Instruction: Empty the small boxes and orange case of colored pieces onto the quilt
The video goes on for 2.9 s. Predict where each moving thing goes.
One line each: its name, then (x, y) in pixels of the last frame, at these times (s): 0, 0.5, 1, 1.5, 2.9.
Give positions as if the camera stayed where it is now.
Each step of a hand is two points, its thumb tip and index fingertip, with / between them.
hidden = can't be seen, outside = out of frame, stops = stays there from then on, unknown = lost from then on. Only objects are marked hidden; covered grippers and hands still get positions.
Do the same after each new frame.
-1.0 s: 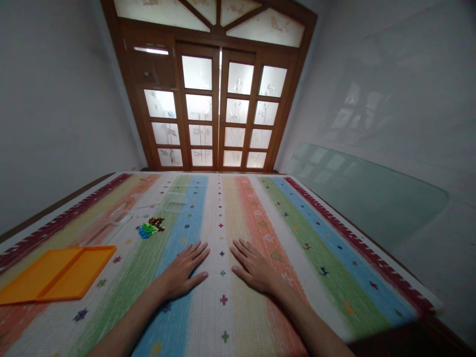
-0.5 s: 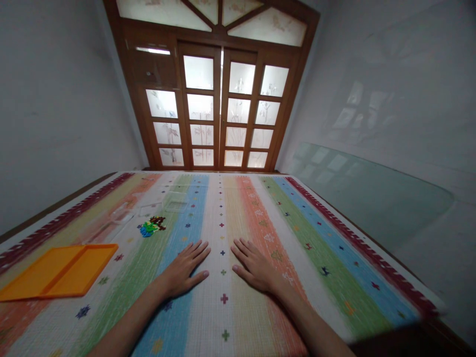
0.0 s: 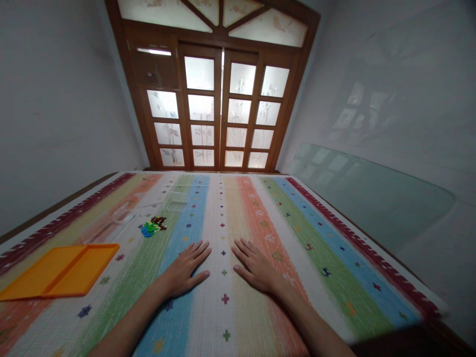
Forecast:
pile of small colored pieces: (152, 227) (152, 227) (152, 227) (152, 227) (164, 234)
left hand: (207, 275)/(214, 249) (208, 276)/(213, 249) (151, 225)/(166, 224) (117, 216)/(141, 218) (142, 213)/(163, 219)
right hand: (234, 268)/(230, 249) (235, 268)/(231, 249) (209, 227)/(201, 232) (164, 196)/(159, 211) (169, 203)/(158, 221)

